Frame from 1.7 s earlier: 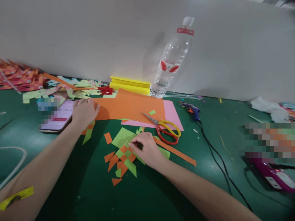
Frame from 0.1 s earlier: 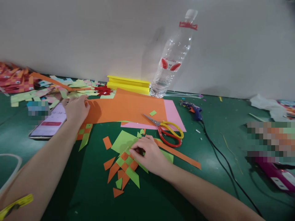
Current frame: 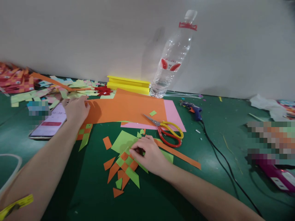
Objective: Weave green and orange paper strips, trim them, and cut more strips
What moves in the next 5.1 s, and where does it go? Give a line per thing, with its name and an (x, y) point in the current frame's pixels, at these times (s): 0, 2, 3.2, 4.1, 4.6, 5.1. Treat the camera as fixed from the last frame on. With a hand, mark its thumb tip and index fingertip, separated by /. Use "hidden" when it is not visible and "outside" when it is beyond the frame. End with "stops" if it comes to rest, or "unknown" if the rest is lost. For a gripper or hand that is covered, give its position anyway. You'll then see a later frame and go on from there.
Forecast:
right hand: (131, 150)/(135, 157) (131, 151)/(135, 157) (134, 147)/(131, 147) stops

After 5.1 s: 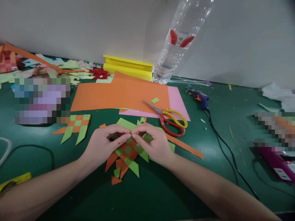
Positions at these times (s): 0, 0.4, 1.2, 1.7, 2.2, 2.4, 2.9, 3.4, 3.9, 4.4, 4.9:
left hand: (130, 135)/(131, 137) (130, 135)/(131, 138) (131, 134)/(130, 138) (130, 134)/(130, 139) (132, 134)/(129, 142) (131, 134)/(129, 142) (132, 133)/(131, 140) stops

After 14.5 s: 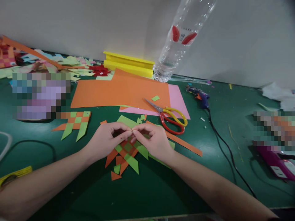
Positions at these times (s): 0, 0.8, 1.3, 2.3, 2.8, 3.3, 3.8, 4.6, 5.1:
right hand: (133, 133)/(131, 135) (133, 133)/(130, 135) (133, 133)/(130, 134) (135, 132)/(130, 132) (144, 129)/(141, 135) (151, 123)/(152, 131) (142, 121)/(136, 120) (146, 120)/(140, 112) (138, 128)/(134, 127)

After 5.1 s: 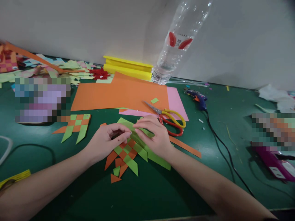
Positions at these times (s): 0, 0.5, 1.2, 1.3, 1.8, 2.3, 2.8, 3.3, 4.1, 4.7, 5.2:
tiny googly eye sticker: (131, 132) hidden hidden hidden hidden hidden hidden hidden hidden hidden (124, 142)
left hand: (130, 134)/(129, 138) (123, 134)/(124, 136) (119, 136)/(122, 140) (119, 136)/(121, 140) (122, 136)/(122, 140) (122, 139)/(120, 144) (126, 135)/(123, 138) (124, 132)/(123, 136) (132, 143)/(128, 136) (131, 143)/(125, 142) (131, 155)/(125, 141)
right hand: (137, 130)/(133, 129) (142, 130)/(134, 132) (127, 146)/(128, 137) (127, 146)/(128, 136) (127, 147)/(128, 135) (128, 146)/(128, 135) (127, 147)/(128, 135) (134, 138)/(131, 134) (142, 130)/(137, 133) stops

